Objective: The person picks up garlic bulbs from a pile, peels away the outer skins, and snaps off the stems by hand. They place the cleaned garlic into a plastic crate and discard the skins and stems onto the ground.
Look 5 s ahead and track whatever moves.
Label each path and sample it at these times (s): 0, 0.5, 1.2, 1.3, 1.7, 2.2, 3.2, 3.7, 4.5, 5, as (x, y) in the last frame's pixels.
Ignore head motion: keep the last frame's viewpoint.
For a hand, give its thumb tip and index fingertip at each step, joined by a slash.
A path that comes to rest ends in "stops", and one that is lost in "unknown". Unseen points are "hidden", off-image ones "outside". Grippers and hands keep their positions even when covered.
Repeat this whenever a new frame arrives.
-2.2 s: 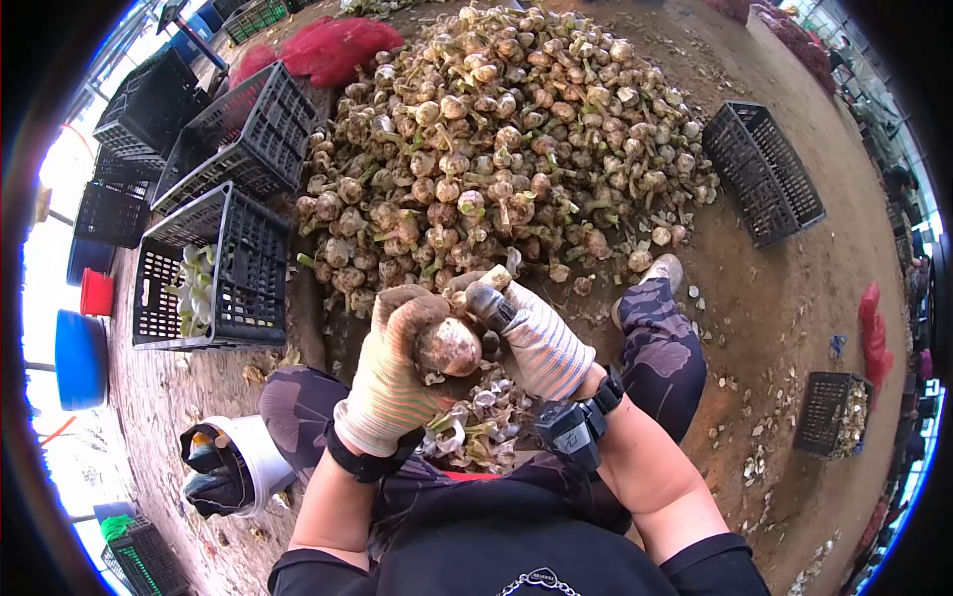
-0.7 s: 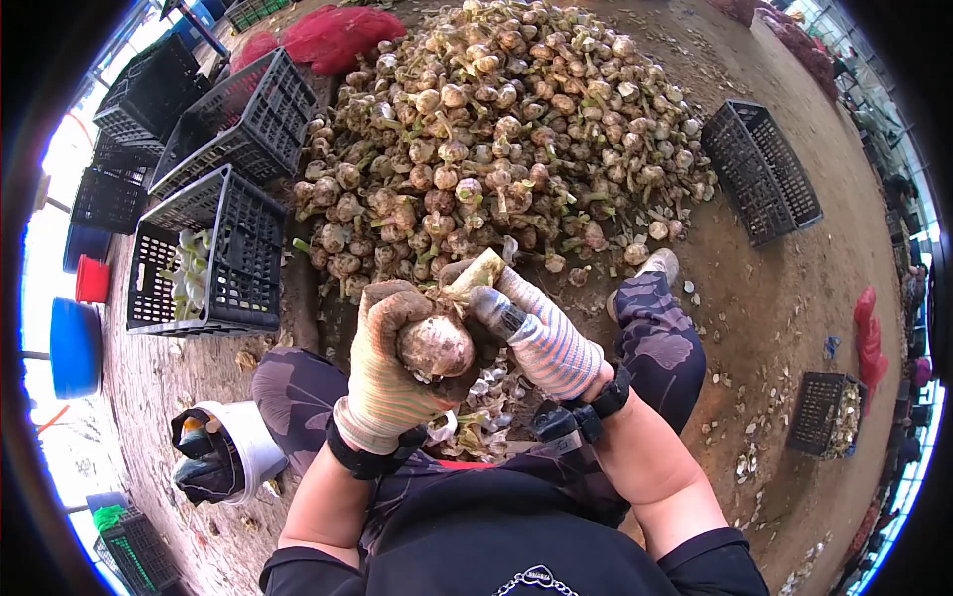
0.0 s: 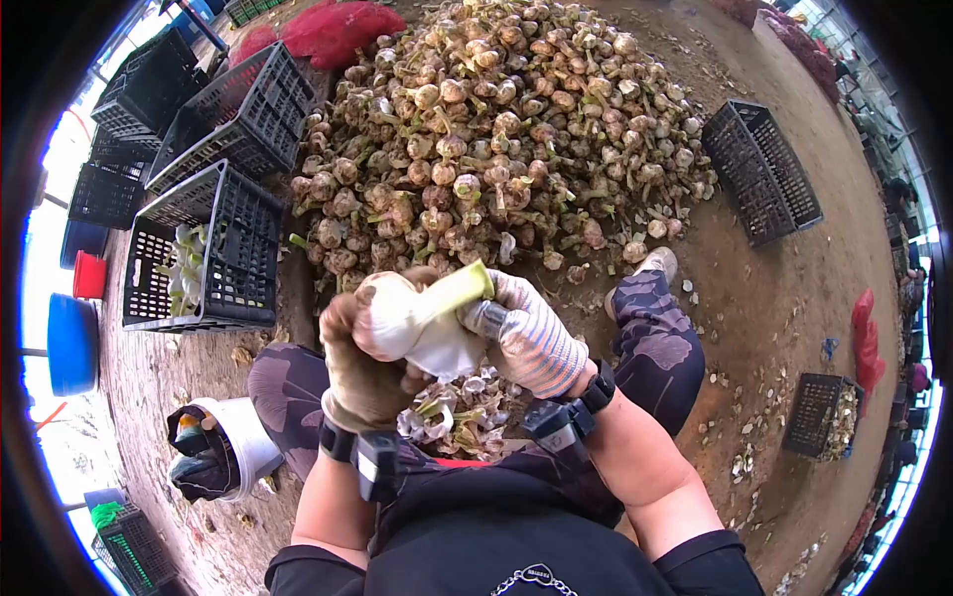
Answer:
garlic bulb: (390, 317) (411, 299) (303, 308) (315, 320) (362, 314) (179, 249) hidden hidden hidden hidden
garlic bulb: hidden hidden hidden hidden hidden hidden (444, 313) (407, 327) (413, 317) (413, 305)
left hand: (359, 301)/(433, 281) (377, 280)/(399, 255) (256, 297)/(307, 259) (262, 296)/(318, 258) (302, 276)/(366, 253) (285, 194)/(299, 185) (468, 346)/(441, 265) (366, 321)/(446, 275) (370, 290)/(462, 273) (432, 292)/(426, 284)
right hand: (469, 306)/(433, 291) (463, 332)/(439, 323) (532, 319)/(483, 315) (443, 409)/(435, 339) (414, 338)/(404, 349) (459, 401)/(448, 379) (468, 279)/(453, 276) (461, 308)/(432, 290) (466, 300)/(447, 295) (483, 276)/(462, 256)

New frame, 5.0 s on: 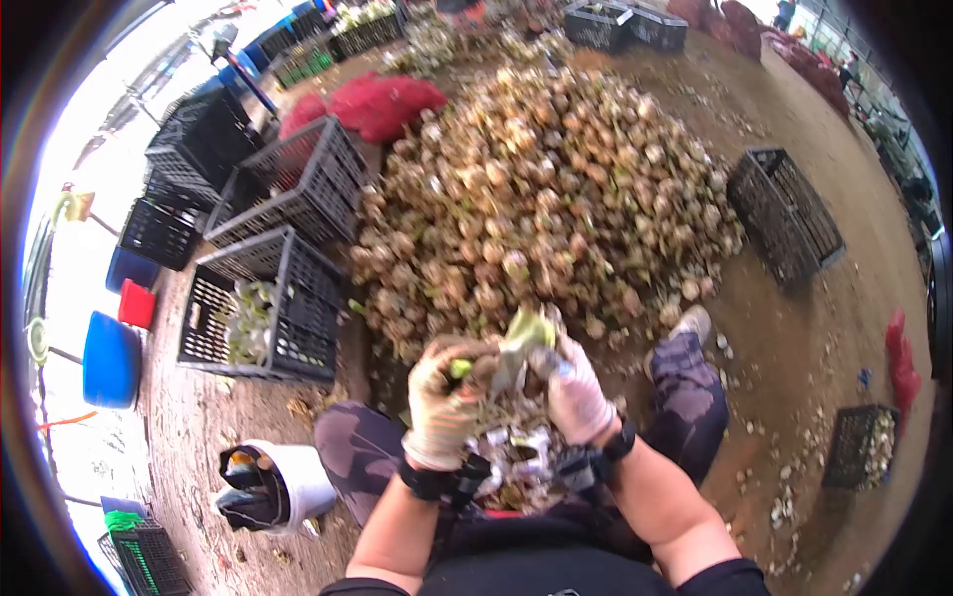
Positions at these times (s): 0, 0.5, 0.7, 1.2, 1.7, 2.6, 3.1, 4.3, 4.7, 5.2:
garlic bulb: (476, 372) (439, 334) (370, 319) hidden hidden hidden hidden hidden hidden hidden
garlic bulb: (515, 264) (515, 264) (515, 264) (515, 262) (517, 362) (471, 393) (478, 389) (487, 409) (489, 416) (495, 403)
left hand: (493, 362)/(488, 356) (395, 320)/(412, 322) (332, 317)/(348, 318) (517, 272)/(508, 258) (510, 355)/(526, 314) (493, 411)/(486, 360) (487, 404)/(471, 350) (492, 412)/(492, 397) (464, 394)/(477, 384) (455, 400)/(471, 378)
right hand: (534, 349)/(516, 333) (558, 354)/(537, 332) (511, 428)/(499, 409) (512, 431)/(508, 414) (511, 390)/(512, 368) (505, 392)/(486, 391) (488, 370)/(476, 358) (511, 401)/(488, 382) (509, 378)/(487, 358) (489, 400)/(478, 387)

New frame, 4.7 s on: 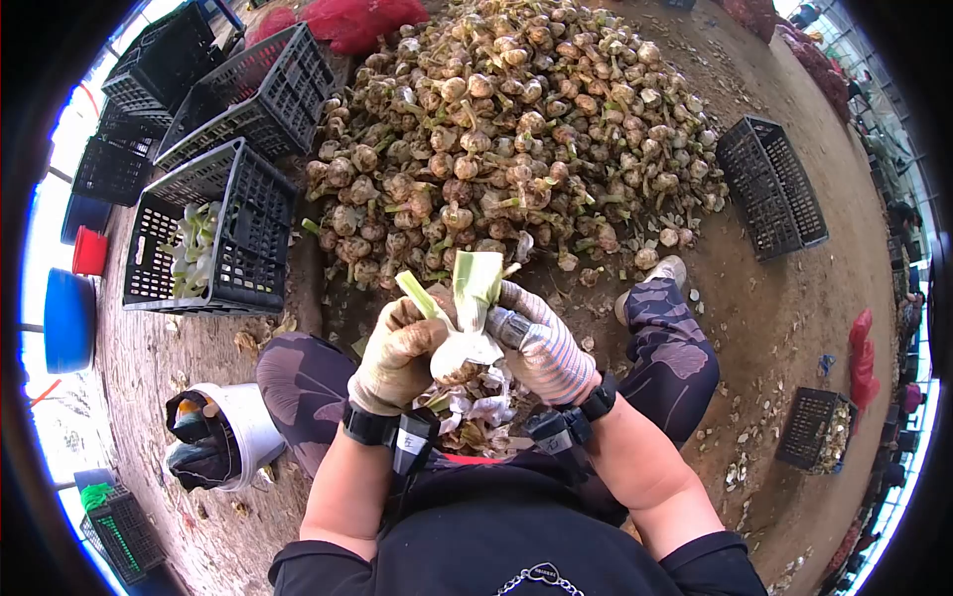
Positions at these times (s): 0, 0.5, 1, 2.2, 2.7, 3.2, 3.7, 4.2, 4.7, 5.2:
garlic bulb: (463, 355) (472, 339) (366, 272) hidden hidden hidden hidden hidden hidden hidden
garlic bulb: hidden hidden hidden (460, 197) (480, 296) (480, 328) (452, 310) (425, 310) (441, 321) (370, 301)
left hand: (435, 327)/(449, 314) (427, 336)/(445, 307) (334, 274)/(343, 270) (455, 196)/(457, 182) (499, 335)/(489, 236) (484, 338)/(482, 280) (483, 338)/(451, 266) (420, 306)/(437, 257) (433, 280)/(448, 269) (324, 256)/(386, 226)
right hand: (491, 309)/(464, 283) (461, 334)/(448, 317) (442, 378)/(437, 322) (503, 293)/(499, 244) (514, 266)/(496, 252) (514, 301)/(482, 287) (497, 304)/(474, 283) (492, 309)/(467, 290) (484, 343)/(454, 334) (472, 422)/(467, 412)

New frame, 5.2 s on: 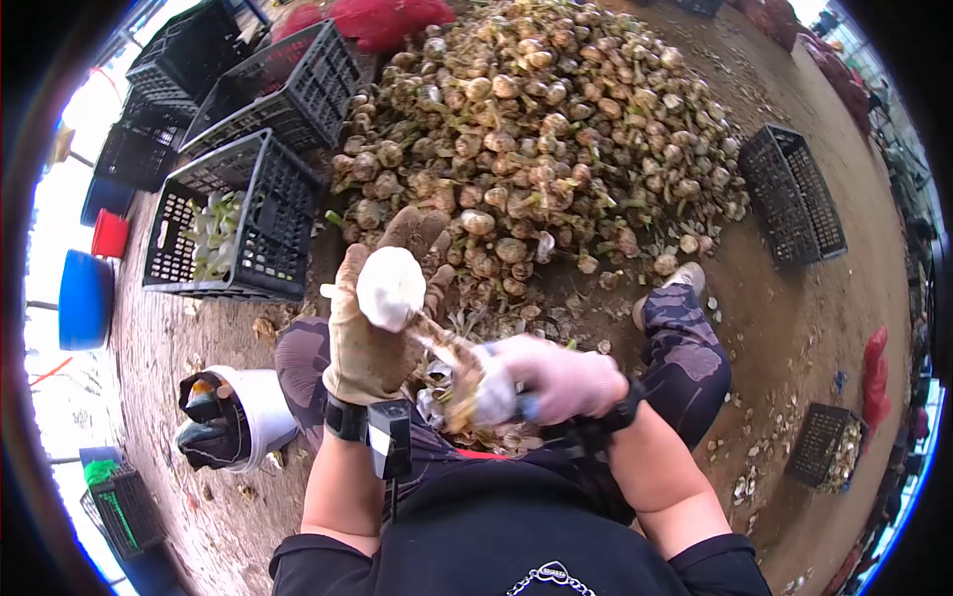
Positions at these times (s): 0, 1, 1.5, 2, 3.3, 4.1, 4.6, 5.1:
garlic bulb: (390, 288) (215, 201) hidden hidden hidden hidden hidden hidden
garlic bulb: (476, 222) (476, 222) (471, 241) (488, 285) (475, 306) (378, 261) (443, 268) (463, 293)
left hand: (347, 242)/(410, 216) (401, 155)/(408, 143) (477, 248)/(468, 220) (516, 327)/(470, 249) (481, 300)/(471, 274) (338, 262)/(351, 257) (396, 267)/(439, 256) (440, 284)/(445, 258)
right hand: (484, 411)/(480, 401) (484, 367)/(464, 347) (478, 366)/(468, 340) (528, 259)/(492, 287) (511, 295)/(492, 281) (474, 403)/(457, 389) (473, 287)/(476, 259) (507, 268)/(482, 288)

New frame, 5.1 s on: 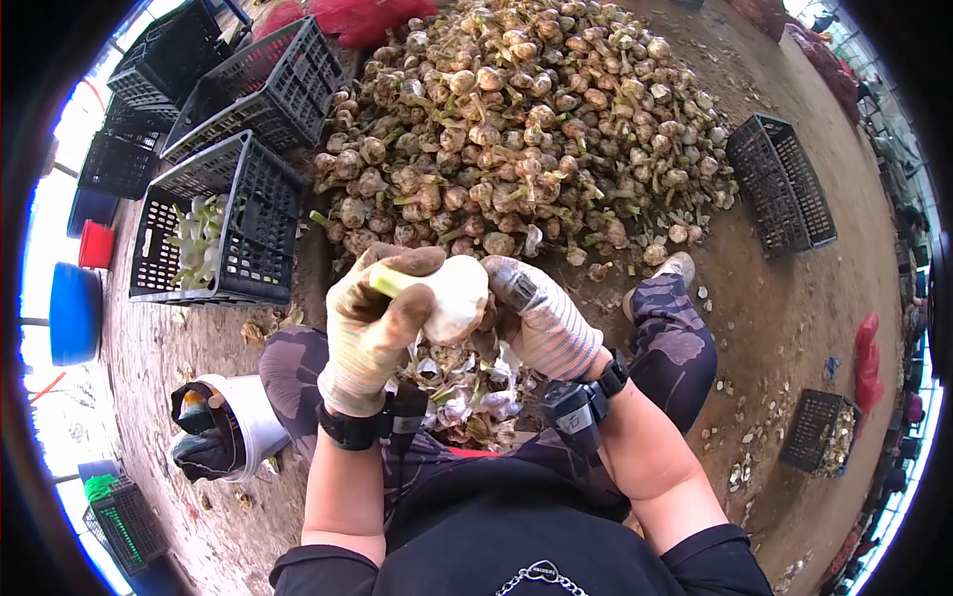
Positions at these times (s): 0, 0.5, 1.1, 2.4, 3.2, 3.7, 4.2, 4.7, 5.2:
garlic bulb: (451, 297) (441, 293) (441, 284) (409, 285) (441, 274) (439, 270) (336, 252) hidden hidden
left hand: (428, 290)/(432, 261) (440, 270)/(416, 277) (421, 269)/(415, 281) (365, 261)/(400, 261) (416, 282)/(408, 256) (430, 284)/(404, 254) (282, 259)/(328, 242) (480, 260)/(467, 249) (512, 297)/(494, 268)
right hand: (496, 269)/(471, 289) (432, 342)/(460, 311) (443, 327)/(440, 307) (453, 371)/(456, 352) (448, 332)/(464, 312) (458, 305)/(463, 301) (489, 278)/(479, 290) (598, 222)/(620, 221) (700, 198)/(661, 169)

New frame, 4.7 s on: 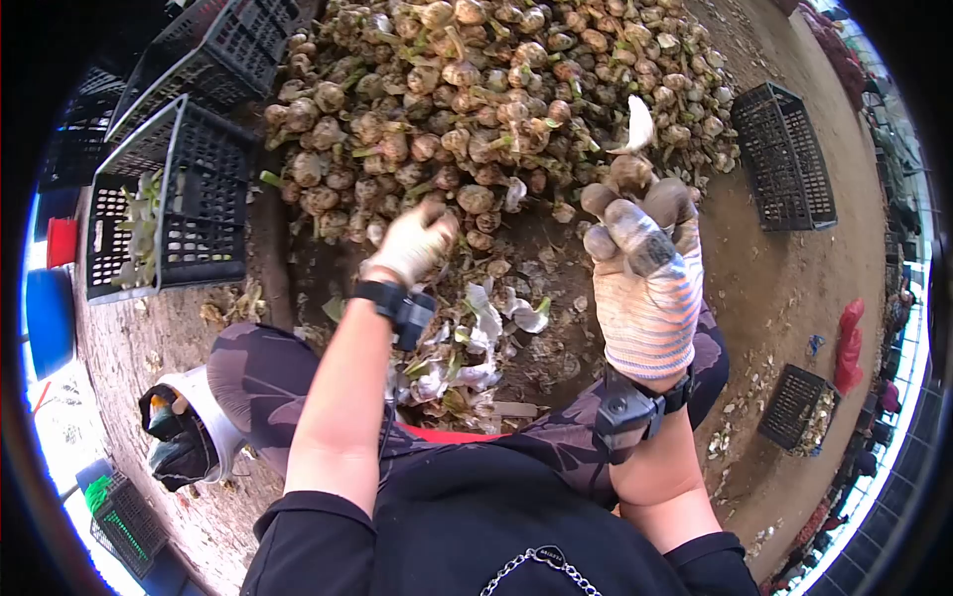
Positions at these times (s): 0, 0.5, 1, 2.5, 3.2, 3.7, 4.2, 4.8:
small garlic bulb: hidden hidden (441, 189) (411, 234) (380, 225) (244, 190) (182, 190) (182, 190)
left hand: (453, 223)/(439, 208) (490, 258)/(470, 225) (473, 205)/(450, 157) (433, 282)/(400, 234) (301, 241)/(334, 230) (151, 261)/(163, 242) (241, 396)/(238, 380) (319, 484)/(317, 480)
right hand: (625, 214)/(655, 216) (764, 204)/(722, 156) (541, 249)/(489, 276) (492, 289)/(466, 264) (467, 402)/(450, 382) (480, 324)/(466, 304) (443, 335)/(466, 311) (308, 523)/(262, 460)

